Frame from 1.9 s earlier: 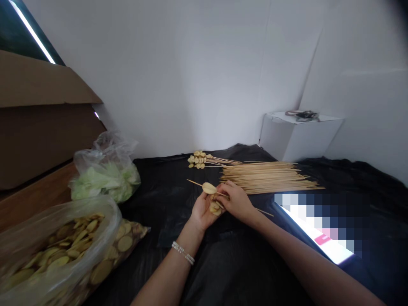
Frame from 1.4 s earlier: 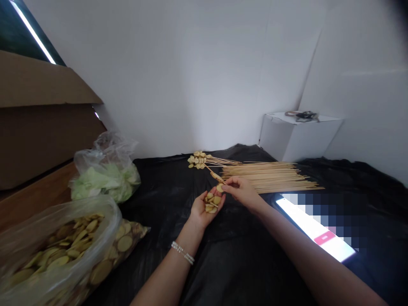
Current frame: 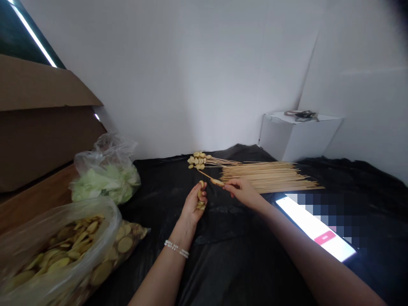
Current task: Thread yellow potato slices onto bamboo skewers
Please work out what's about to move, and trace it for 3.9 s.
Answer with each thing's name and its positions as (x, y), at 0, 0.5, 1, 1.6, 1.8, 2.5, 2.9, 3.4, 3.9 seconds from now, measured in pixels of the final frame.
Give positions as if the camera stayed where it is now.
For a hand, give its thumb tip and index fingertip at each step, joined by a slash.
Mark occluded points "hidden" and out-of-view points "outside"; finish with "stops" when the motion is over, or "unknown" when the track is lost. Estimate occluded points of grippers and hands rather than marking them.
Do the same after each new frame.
bamboo skewer with oval potato slice: (224, 185) (222, 192) (222, 193) (219, 195) (219, 195) (220, 194) (218, 200) (218, 198) (220, 196)
small round potato slice: (202, 184) (192, 183) stops
handful of potato slices: (201, 202) (192, 200) (192, 201) (191, 202) (191, 203) (193, 201) stops
left hand: (202, 184)/(201, 183) (192, 183)/(191, 181) (191, 183)/(190, 182) (191, 184)/(191, 182) (191, 184)/(191, 182) (192, 183)/(193, 183) stops
right hand: (225, 186)/(224, 192) (224, 193)/(221, 198) (224, 193)/(220, 197) (222, 195)/(218, 199) (221, 196)/(219, 200) (222, 196)/(221, 200) (220, 201)/(220, 208) (221, 200)/(220, 207) (222, 198)/(221, 202)

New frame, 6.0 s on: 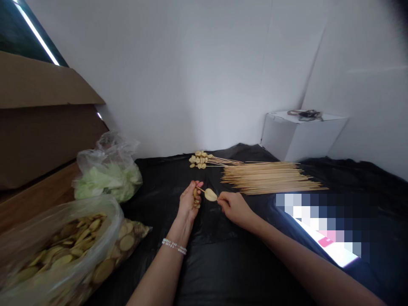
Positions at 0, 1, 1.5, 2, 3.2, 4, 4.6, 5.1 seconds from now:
bamboo skewer with oval potato slice: (217, 199) (219, 197) (220, 195) (220, 194) (223, 188) (224, 189) (224, 186) (222, 193)
small round potato slice: (195, 184) (199, 184) (200, 184) (198, 185) (207, 178) (208, 179) (208, 177) (205, 186)
yellow potato slice: hidden hidden hidden hidden hidden hidden (210, 189) (192, 183)
handful of potato slices: (197, 201) (201, 201) (201, 201) (200, 201) (204, 201) (215, 204) (206, 206) (192, 201)
left hand: (195, 182)/(198, 183) (201, 181)/(203, 184) (202, 181)/(205, 183) (200, 181)/(202, 183) (201, 181)/(208, 184) (211, 187)/(221, 189) (209, 189)/(210, 187) (191, 183)/(192, 182)
right hand: (220, 202)/(219, 207) (221, 200)/(221, 206) (222, 197)/(221, 201) (221, 197)/(222, 201) (225, 191)/(223, 195) (222, 192)/(222, 197) (225, 188)/(223, 194) (222, 194)/(221, 199)

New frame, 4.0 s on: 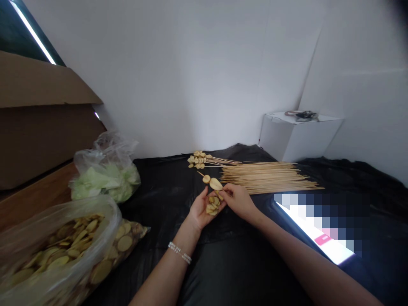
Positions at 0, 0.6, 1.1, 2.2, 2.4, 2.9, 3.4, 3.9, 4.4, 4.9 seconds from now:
bamboo skewer with oval potato slice: (222, 189) (222, 186) (220, 193) (219, 196) stops
small round potato slice: (207, 179) (207, 177) (203, 186) (202, 190) stops
yellow potato slice: hidden (208, 189) (190, 183) (190, 183) (190, 183) (187, 183) (189, 183) (191, 184) stops
handful of potato slices: (214, 204) (205, 206) (191, 201) (189, 201) (189, 201) (188, 200) (189, 200) (190, 202) stops
left hand: (210, 187)/(220, 189) (207, 189)/(209, 187) (189, 183)/(191, 182) (189, 183)/(189, 183) (190, 183)/(189, 183) (187, 181)/(187, 183) (190, 181)/(188, 184) (190, 183)/(191, 184) stops
right hand: (221, 192)/(220, 196) (223, 188)/(221, 194) (221, 194)/(220, 199) (219, 197)/(220, 202) (219, 198)/(220, 204) (219, 198)/(219, 200) (220, 198)/(220, 203) (220, 199)/(220, 203) (219, 199)/(220, 205) (220, 196)/(221, 201)

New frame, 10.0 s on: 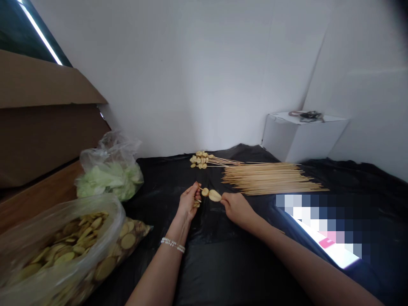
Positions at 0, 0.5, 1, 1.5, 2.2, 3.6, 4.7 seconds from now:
bamboo skewer with oval potato slice: (222, 199) (222, 199) (221, 199) (221, 197) (221, 197) (220, 188) (220, 164)
small round potato slice: (205, 192) (205, 191) (205, 191) (205, 190) (205, 190) (203, 179) (207, 159)
yellow potato slice: (198, 186) (198, 185) (199, 186) (198, 186) (199, 185) (197, 177) (203, 158)
handful of potato slices: (197, 203) (197, 203) (197, 203) (197, 204) (198, 204) (199, 204) (210, 212)
left hand: (200, 182)/(200, 185) (200, 182)/(200, 185) (200, 182)/(201, 186) (200, 182)/(201, 185) (202, 183)/(203, 185) (200, 182)/(201, 185) (215, 193)/(216, 194)
right hand: (223, 201)/(223, 206) (223, 201)/(223, 206) (222, 201)/(222, 207) (223, 200)/(222, 204) (222, 200)/(222, 205) (226, 192)/(224, 194) (221, 168)/(221, 168)

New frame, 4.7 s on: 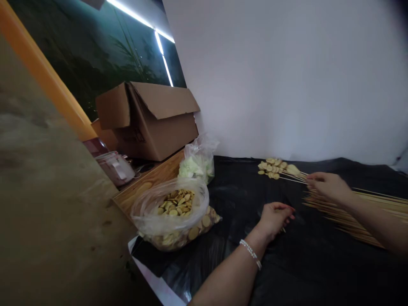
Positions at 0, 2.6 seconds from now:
bamboo skewer with oval potato slice: (305, 176) (294, 171)
left hand: (293, 209)/(294, 210) (260, 193)/(270, 193)
right hand: (304, 181)/(304, 180) (266, 208)/(259, 208)

